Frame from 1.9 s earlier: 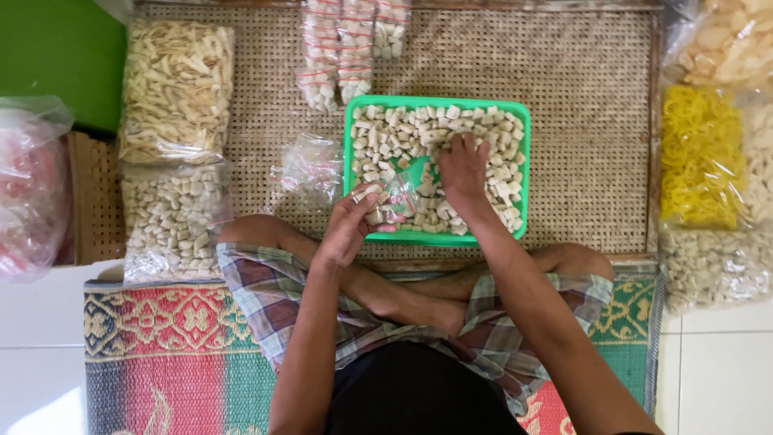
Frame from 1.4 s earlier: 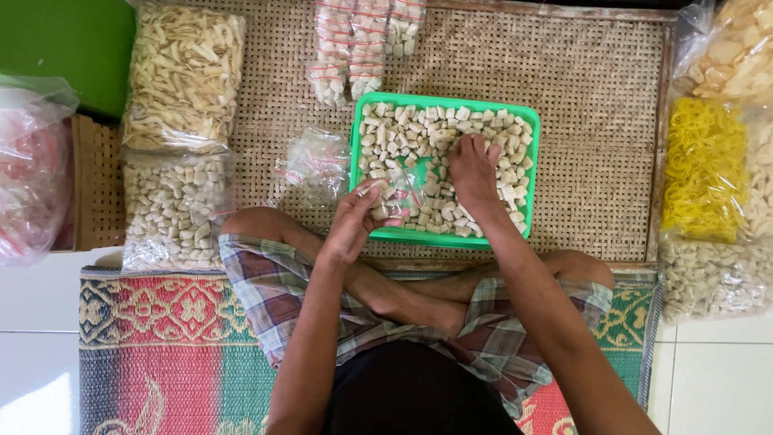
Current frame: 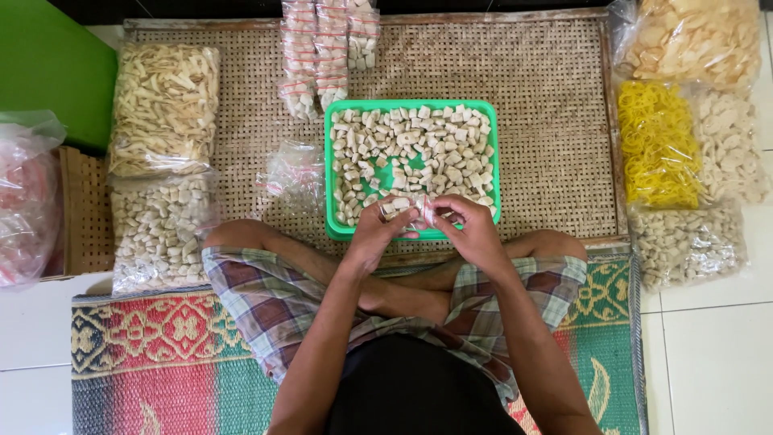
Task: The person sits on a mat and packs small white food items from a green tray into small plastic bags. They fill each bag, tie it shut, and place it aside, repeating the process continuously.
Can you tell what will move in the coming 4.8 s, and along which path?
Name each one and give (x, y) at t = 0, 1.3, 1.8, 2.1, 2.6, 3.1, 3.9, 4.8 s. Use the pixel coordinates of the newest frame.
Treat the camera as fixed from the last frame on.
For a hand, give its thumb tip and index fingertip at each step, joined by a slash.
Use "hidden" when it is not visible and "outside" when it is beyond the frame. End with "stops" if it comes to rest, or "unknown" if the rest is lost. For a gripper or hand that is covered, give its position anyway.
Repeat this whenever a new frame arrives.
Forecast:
small clear plastic bag of white food pieces: (405, 213) (413, 227) (404, 218) (391, 215) (360, 193) (365, 191) (390, 199) (406, 212)
small white food piece: hidden hidden hidden hidden hidden (408, 177) (419, 199) hidden
left hand: (418, 212)/(415, 203) (409, 204)/(425, 205) (414, 232)/(414, 207) (397, 231)/(394, 209) (367, 202)/(360, 180) (342, 183)/(360, 174) (394, 210)/(391, 186) (410, 197)/(412, 198)
right hand: (432, 218)/(430, 206) (424, 236)/(428, 229) (423, 230)/(423, 226) (415, 228)/(411, 220) (404, 171)/(408, 168) (414, 177)/(411, 167) (423, 205)/(425, 195) (424, 235)/(429, 223)

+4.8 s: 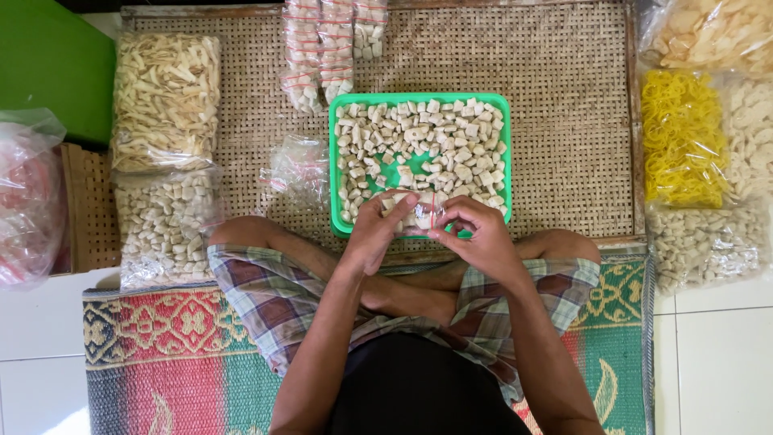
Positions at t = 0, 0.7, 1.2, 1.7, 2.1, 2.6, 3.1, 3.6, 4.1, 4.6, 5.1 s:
small clear plastic bag of white food pieces: (413, 210) (415, 221) (414, 229) (412, 224) (408, 212) (377, 193) (356, 187) (384, 189) (407, 213) (416, 216) (420, 227)
left hand: (417, 195)/(419, 195) (410, 207)/(421, 205) (410, 207)/(424, 206) (422, 220)/(425, 206) (409, 232)/(408, 204) (373, 191)/(375, 176) (329, 172)/(347, 173) (366, 173)/(375, 168) (415, 208)/(409, 194) (413, 206)/(412, 198) (435, 222)/(431, 206)
right hand: (431, 235)/(437, 222) (440, 233)/(439, 231) (438, 246)/(436, 244) (433, 238)/(436, 239) (428, 232)/(428, 230) (431, 172)/(429, 165) (401, 161)/(403, 161) (426, 184)/(420, 172) (428, 212)/(425, 200) (454, 218)/(450, 206) (446, 228)/(442, 217)

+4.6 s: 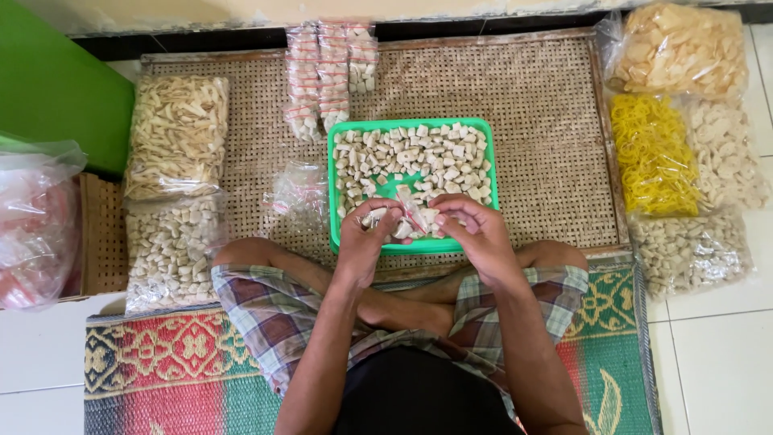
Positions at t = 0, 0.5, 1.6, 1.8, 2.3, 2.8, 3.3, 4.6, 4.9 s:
small clear plastic bag of white food pieces: (403, 219) (407, 228) (409, 228) (408, 229) (405, 225) (406, 237) (400, 235) (401, 239) (406, 242)
left hand: (400, 210)/(400, 204) (420, 222)/(417, 209) (415, 221)/(417, 215) (414, 221)/(415, 214) (427, 237)/(416, 208) (414, 227)/(414, 213) (406, 236)/(401, 216) (400, 224)/(408, 218) (411, 231)/(414, 224)
right hand: (437, 218)/(433, 208) (430, 227)/(426, 218) (437, 233)/(426, 219) (436, 233)/(427, 220) (433, 231)/(431, 219) (433, 239)/(422, 243) (426, 232)/(419, 226) (425, 229)/(422, 224) (424, 237)/(426, 225)

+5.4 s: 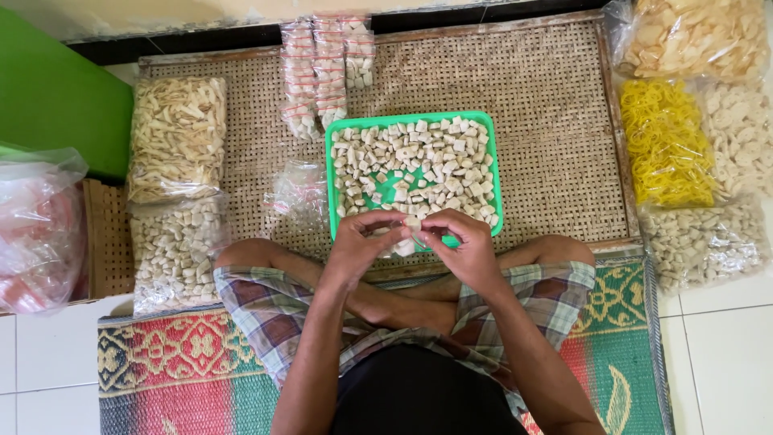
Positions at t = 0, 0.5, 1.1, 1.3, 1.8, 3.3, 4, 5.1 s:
small clear plastic bag of white food pieces: (402, 238) (402, 252) (410, 246) (412, 247) (411, 241) (405, 248) (359, 228) (383, 241)
left hand: (411, 231)/(404, 211) (410, 231)/(421, 224) (415, 218)/(423, 214) (407, 227)/(417, 216) (406, 218)/(415, 224) (409, 245)/(408, 222) (344, 218)/(356, 211) (389, 240)/(399, 214)
right hand: (420, 234)/(420, 226) (422, 243)/(419, 236) (423, 239)/(423, 234) (428, 239)/(428, 228) (419, 246)/(424, 230) (425, 238)/(420, 230) (428, 203)/(427, 196) (394, 221)/(391, 211)

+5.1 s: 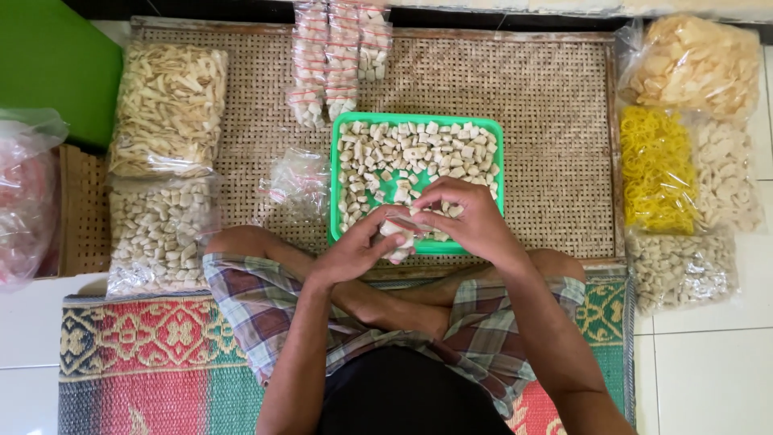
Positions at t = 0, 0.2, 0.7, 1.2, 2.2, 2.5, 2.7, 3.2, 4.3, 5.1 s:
small clear plastic bag of white food pieces: (399, 237) (402, 241) (407, 246) (415, 248) (414, 243) (417, 243) (419, 242) (392, 226) (385, 220) (410, 244)
left hand: (404, 236)/(415, 211) (407, 239)/(419, 216) (416, 245)/(432, 224) (427, 236)/(437, 234) (421, 220)/(436, 231) (425, 220)/(436, 238) (426, 216)/(438, 234) (390, 212)/(402, 214) (381, 208)/(397, 194) (407, 213)/(424, 228)
right hand: (414, 217)/(412, 208) (423, 229)/(417, 221) (426, 233)/(418, 227) (436, 237)/(429, 240) (442, 235)/(428, 226) (442, 243)/(435, 236) (441, 245)/(435, 233) (445, 196)/(442, 188) (409, 200)/(414, 189) (426, 231)/(414, 232)

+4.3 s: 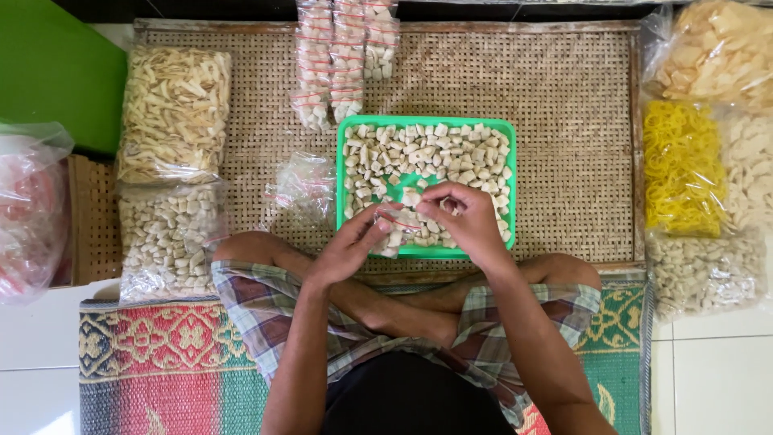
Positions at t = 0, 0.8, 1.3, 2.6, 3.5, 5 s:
small clear plastic bag of white food pieces: (390, 232) (418, 271) (413, 288) (397, 111) (378, 88) (367, 100)
left hand: (386, 220)/(403, 205) (412, 226)/(430, 240) (414, 236)/(429, 245) (342, 262)/(333, 250) (347, 264)/(336, 247) (318, 247)/(314, 232)
right hand: (415, 210)/(420, 199) (433, 246)/(420, 245) (424, 254)/(426, 251) (410, 101)/(411, 101) (380, 78)/(380, 86) (424, 233)/(421, 222)

